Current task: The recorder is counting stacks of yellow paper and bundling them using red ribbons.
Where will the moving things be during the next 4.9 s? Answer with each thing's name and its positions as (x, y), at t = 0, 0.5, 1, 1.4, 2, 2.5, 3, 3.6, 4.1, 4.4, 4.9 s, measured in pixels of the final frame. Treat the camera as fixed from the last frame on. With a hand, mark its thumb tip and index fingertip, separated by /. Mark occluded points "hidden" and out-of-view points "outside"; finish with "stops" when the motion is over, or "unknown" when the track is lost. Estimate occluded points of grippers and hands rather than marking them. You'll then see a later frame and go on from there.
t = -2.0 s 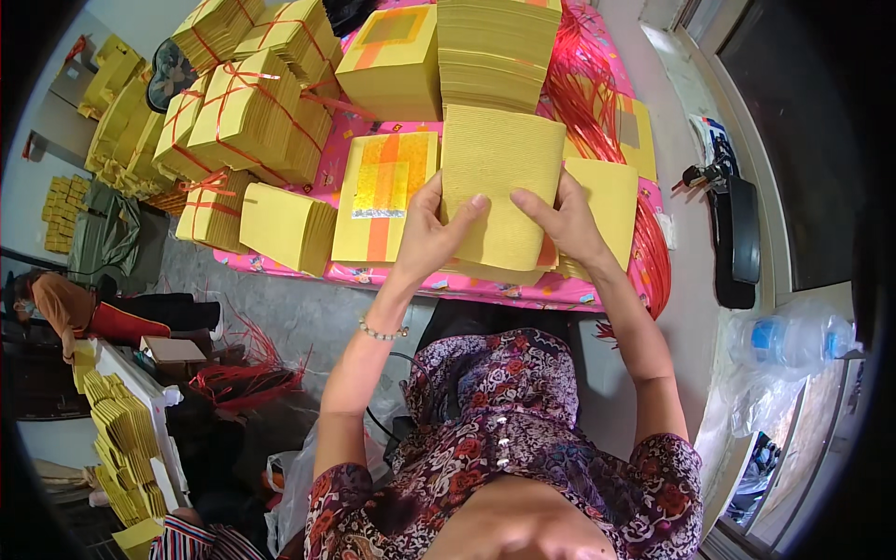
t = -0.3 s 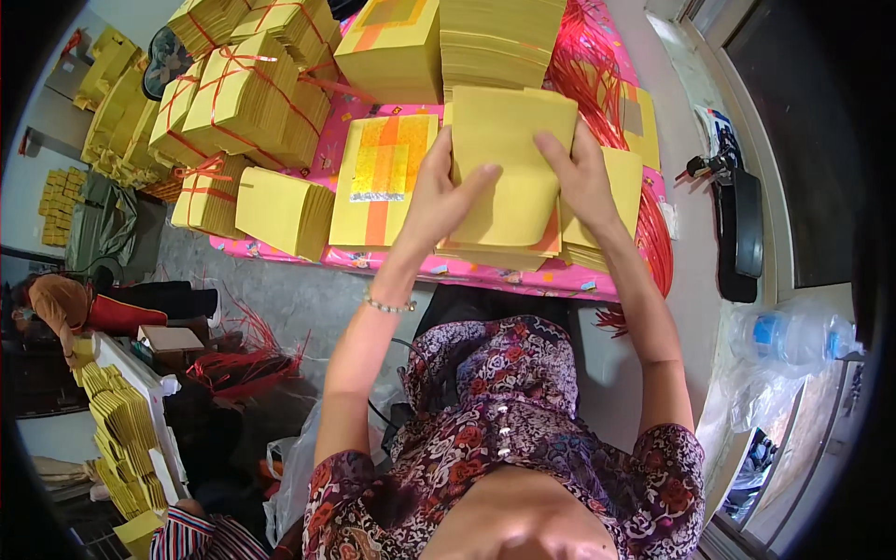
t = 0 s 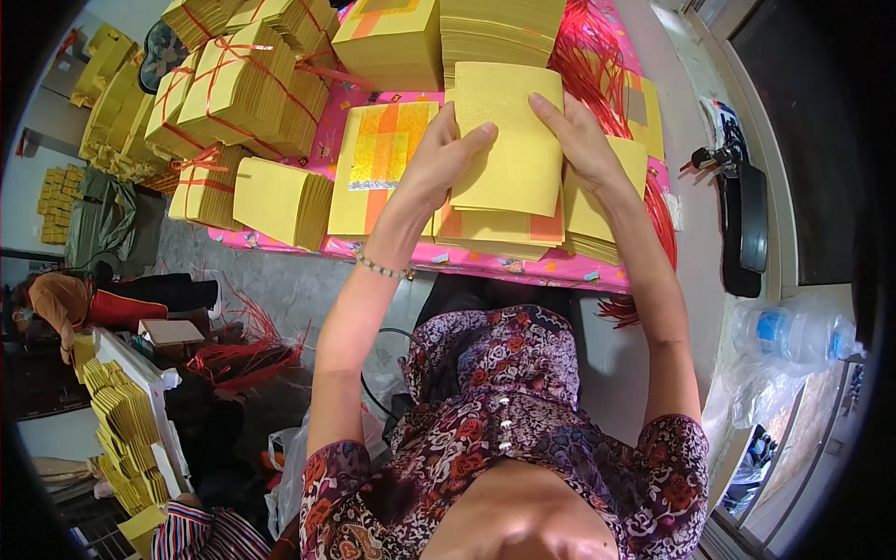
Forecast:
folded yellow paper packet: (507, 137) (501, 132) (484, 120) (484, 124) (489, 127) (487, 129) (492, 132) (515, 156) (512, 161) stops
left hand: (496, 126)/(486, 103) (492, 124)/(480, 101) (468, 116)/(470, 108) (472, 117)/(474, 110) (477, 121)/(473, 111) (473, 121)/(465, 107) (480, 129)/(463, 105) (504, 160)/(486, 120) (498, 170)/(479, 136) (499, 176)/(483, 142) (498, 178)/(483, 144)
right hand: (530, 99)/(523, 91) (520, 117)/(516, 105) (516, 164)/(534, 104) (554, 170)/(536, 108) (558, 172)/(530, 115) (552, 176)/(527, 119) (528, 164)/(529, 129) (557, 139)/(548, 115) (548, 164)/(550, 124) (594, 144)/(585, 101) (576, 135)/(560, 109)

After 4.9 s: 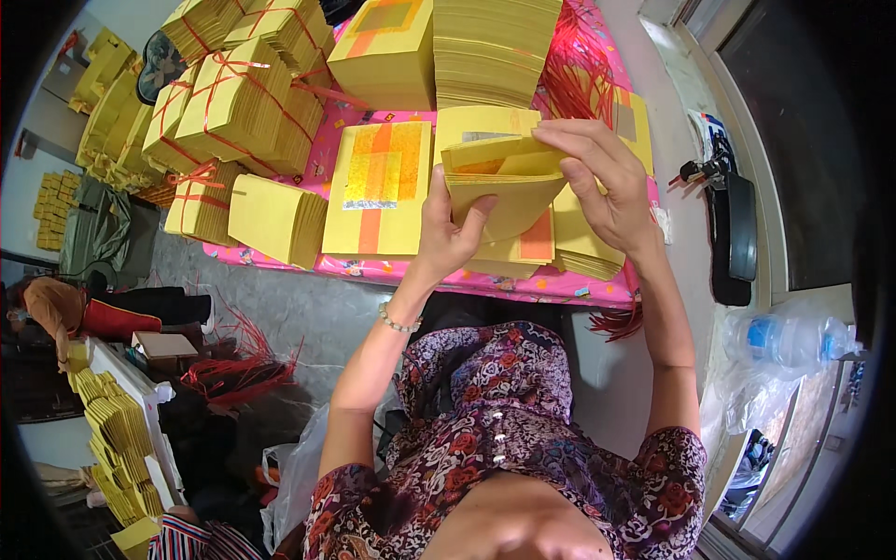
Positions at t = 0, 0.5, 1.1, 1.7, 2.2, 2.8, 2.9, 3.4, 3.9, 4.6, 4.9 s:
folded yellow paper packet: (507, 185) (506, 186) (506, 184) (505, 176) (503, 163) (502, 155) (502, 154) (500, 167) (490, 191) (467, 201) (459, 195)
left hand: (490, 197)/(476, 165) (491, 198)/(476, 168) (493, 194)/(477, 163) (492, 184)/(476, 152) (493, 166)/(473, 131) (495, 144)/(483, 126) (494, 144)/(480, 124) (491, 159)/(473, 124) (481, 187)/(464, 143) (456, 194)/(440, 150) (449, 188)/(436, 150)
right hand: (565, 156)/(551, 131) (560, 153)/(553, 139) (554, 153)/(550, 131) (531, 158)/(531, 120) (527, 148)/(521, 127) (521, 137)/(512, 133) (523, 136)/(513, 133) (533, 128)/(518, 120) (533, 135)/(528, 141) (501, 180)/(499, 189) (495, 193)/(492, 199)

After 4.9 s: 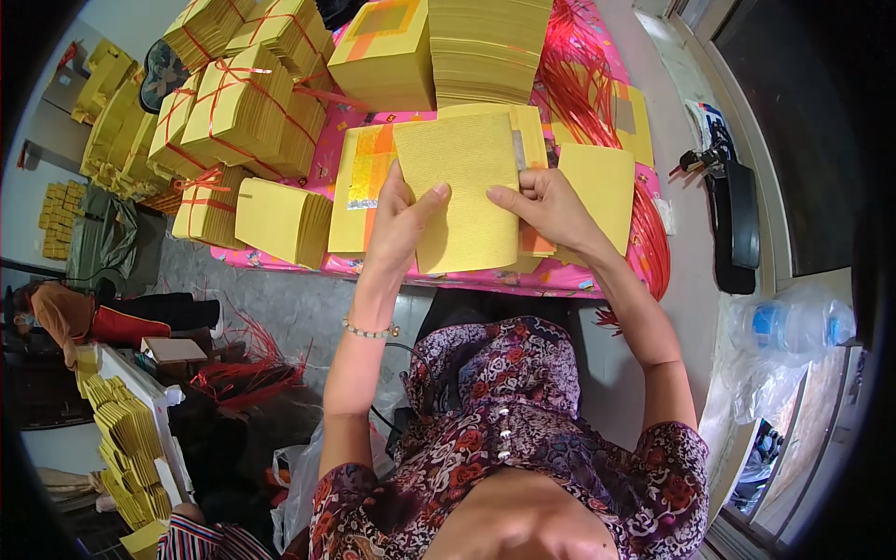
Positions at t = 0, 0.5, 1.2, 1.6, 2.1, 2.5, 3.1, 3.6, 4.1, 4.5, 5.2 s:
folded yellow paper packet: (459, 192) (457, 180) (429, 164) (457, 201) (420, 194) (320, 207) (276, 213) (280, 215) (287, 217) (287, 215) hidden
stack of folded yellow paper: (283, 223) (283, 223) (283, 223) (283, 223) (283, 223) (283, 223) (283, 223) (283, 223) (283, 223) (287, 222) (275, 246)
left hand: (449, 185)/(435, 148) (444, 172)/(433, 145) (414, 168)/(393, 142) (441, 205)/(413, 165) (408, 201)/(380, 168) (310, 213)/(299, 200) (266, 219)/(259, 217) (273, 220)/(257, 224) (276, 225)/(246, 241) (274, 225)/(256, 238) (262, 250)/(272, 246)
right hand: (494, 189)/(492, 195) (490, 191)/(490, 206) (494, 207)/(492, 210) (495, 153)/(490, 156) (468, 185)/(469, 192) (357, 183)/(374, 183) (286, 187)/(302, 178) (287, 189)/(286, 174) (296, 196)/(289, 182) (289, 189)/(288, 186) (280, 217)/(284, 214)

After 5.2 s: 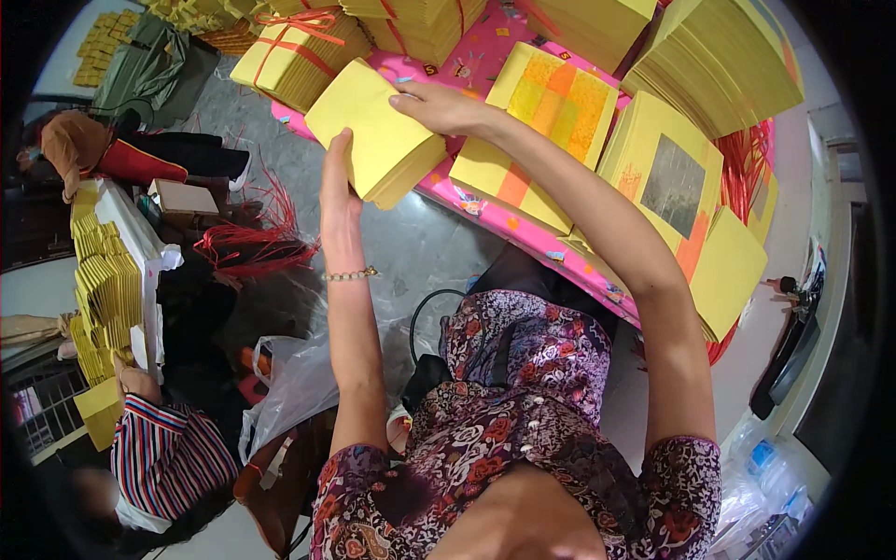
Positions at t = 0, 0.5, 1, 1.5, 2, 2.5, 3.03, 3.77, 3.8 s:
stack of folded yellow paper: (375, 133) (372, 136) (392, 139) (540, 153) (643, 188) (641, 183) (757, 258) (754, 282) (752, 288)
left hand: (348, 127)/(357, 125) (347, 132)/(350, 129) (324, 134)/(355, 115) (414, 111)/(453, 95) unknown
right hand: (391, 99)/(392, 94) (379, 101)/(382, 100) (464, 115)/(454, 128) (574, 153)/(545, 156) (635, 182)/(600, 174) (648, 186)/(605, 183) (722, 284)/(684, 205) (749, 269)/(769, 214) (749, 266)/(769, 210)

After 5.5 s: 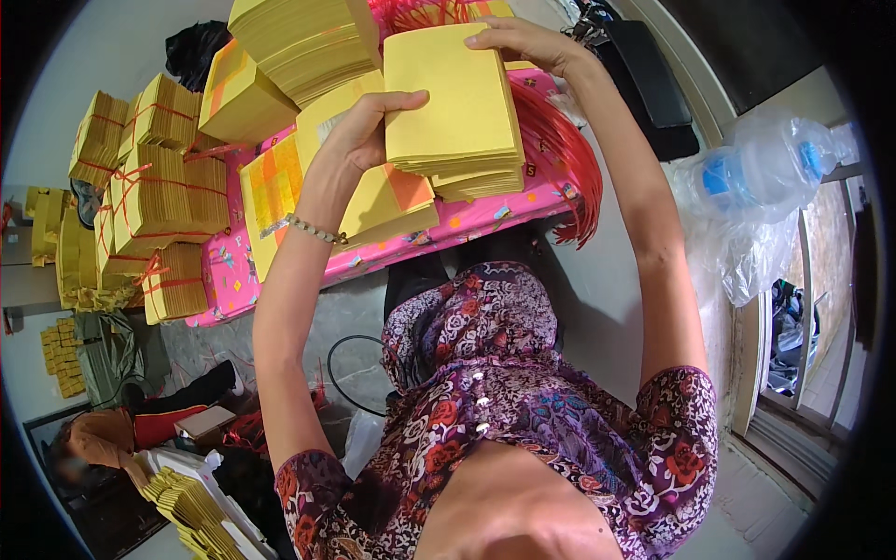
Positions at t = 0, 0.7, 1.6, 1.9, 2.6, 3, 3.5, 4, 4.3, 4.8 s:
stack of folded yellow paper: (451, 98) (468, 110) (465, 115) (477, 114) (472, 110) (472, 109) (473, 116) stops
left hand: (426, 95)/(435, 95) (457, 103)/(461, 98) (450, 106)/(459, 98) (463, 105)/(469, 99) (405, 137)/(433, 118) (426, 189)/(430, 163) (414, 168)/(433, 142) (423, 162)/(439, 139) (411, 155)/(436, 131) (406, 140)/(432, 113)
right hand: (468, 49)/(461, 40) (500, 74)/(500, 61) (501, 114)/(496, 109) (515, 104)/(497, 107) (514, 103)/(494, 106) (512, 102)/(494, 106) (522, 103)/(500, 110) (556, 121)/(517, 111) (547, 118)/(519, 106) (540, 98)/(510, 91)

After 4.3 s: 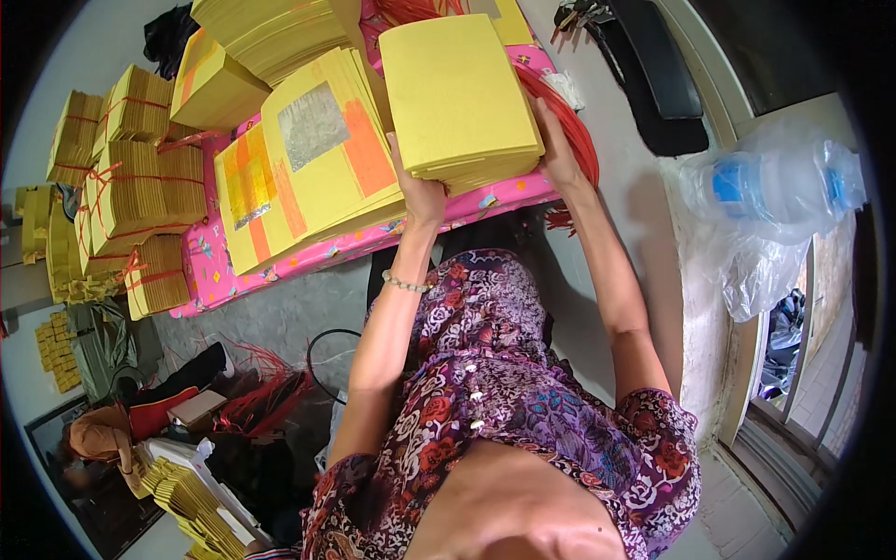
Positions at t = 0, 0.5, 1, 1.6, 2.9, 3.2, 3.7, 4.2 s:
stack of folded yellow paper: (459, 95) (466, 92) (473, 86) stops
left hand: (390, 138)/(419, 110) (383, 122)/(413, 92) (377, 105)/(410, 78) (397, 90)/(431, 75) (432, 87)/(420, 33) (486, 114)/(464, 68) (492, 119)/(469, 69) (495, 116)/(472, 68)
right hand: (543, 98)/(512, 84) (536, 76)/(503, 67) (537, 66)/(509, 55) (537, 54)/(498, 49) (493, 77)/(489, 20) (503, 29)/(496, 11) (460, 33)/(471, 32) outside

